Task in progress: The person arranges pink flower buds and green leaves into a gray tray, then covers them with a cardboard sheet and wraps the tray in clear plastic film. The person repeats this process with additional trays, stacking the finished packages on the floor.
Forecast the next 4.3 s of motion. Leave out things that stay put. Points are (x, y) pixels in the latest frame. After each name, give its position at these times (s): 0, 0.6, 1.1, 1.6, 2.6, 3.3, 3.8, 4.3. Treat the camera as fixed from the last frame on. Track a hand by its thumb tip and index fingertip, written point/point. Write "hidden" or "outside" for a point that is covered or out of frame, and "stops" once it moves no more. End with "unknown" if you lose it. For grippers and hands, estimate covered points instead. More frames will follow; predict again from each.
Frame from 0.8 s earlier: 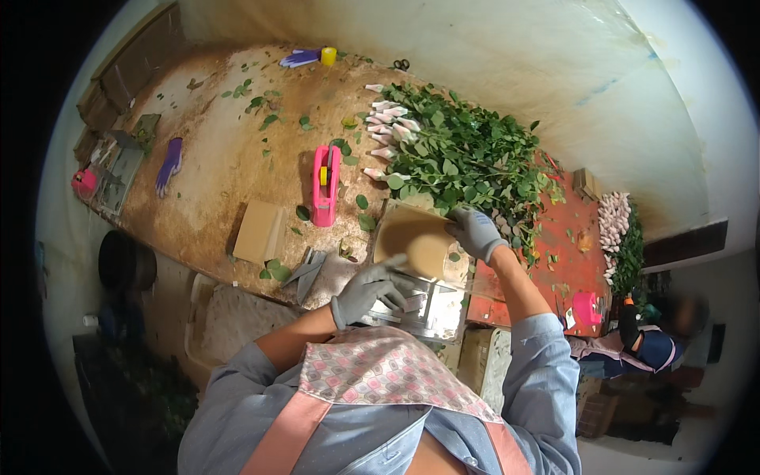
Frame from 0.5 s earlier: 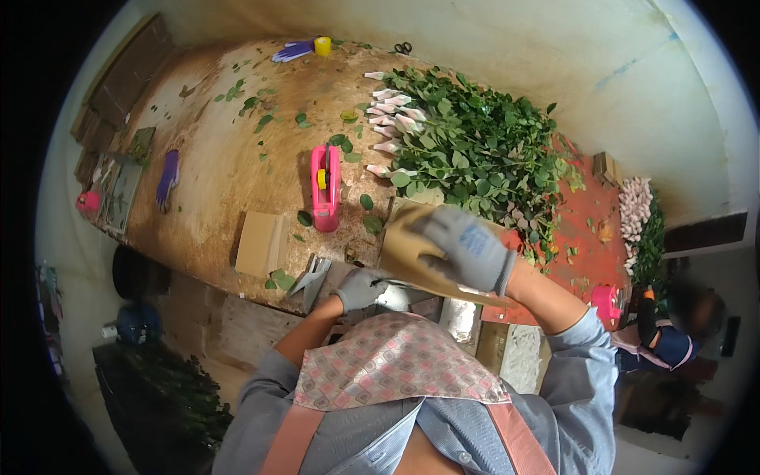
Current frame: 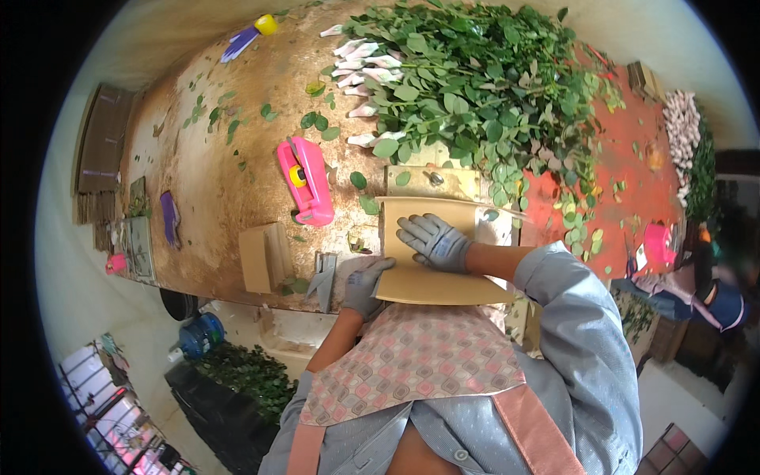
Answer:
large corrugated cardboard sheet: (432, 252) (429, 219) (430, 241) (432, 221) (441, 222) (451, 206) (452, 206) (439, 221)
small cardboard piece: (255, 259) (255, 259) (255, 259) (255, 259) (255, 259) (254, 258) (253, 257) (329, 251)
left hand: (390, 280)/(393, 265) (349, 238)/(355, 222) (432, 293)/(432, 266) (450, 236)/(460, 203) (440, 220)/(427, 193) (288, 238)/(247, 232) (272, 254)/(232, 251) (333, 256)/(329, 241)
right hand: (419, 255)/(402, 232) (417, 248)/(402, 224) (412, 251)/(399, 229) (411, 257)/(400, 237) (426, 248)/(412, 222) (432, 236)/(415, 213) (432, 237)/(415, 215) (421, 251)/(406, 218)

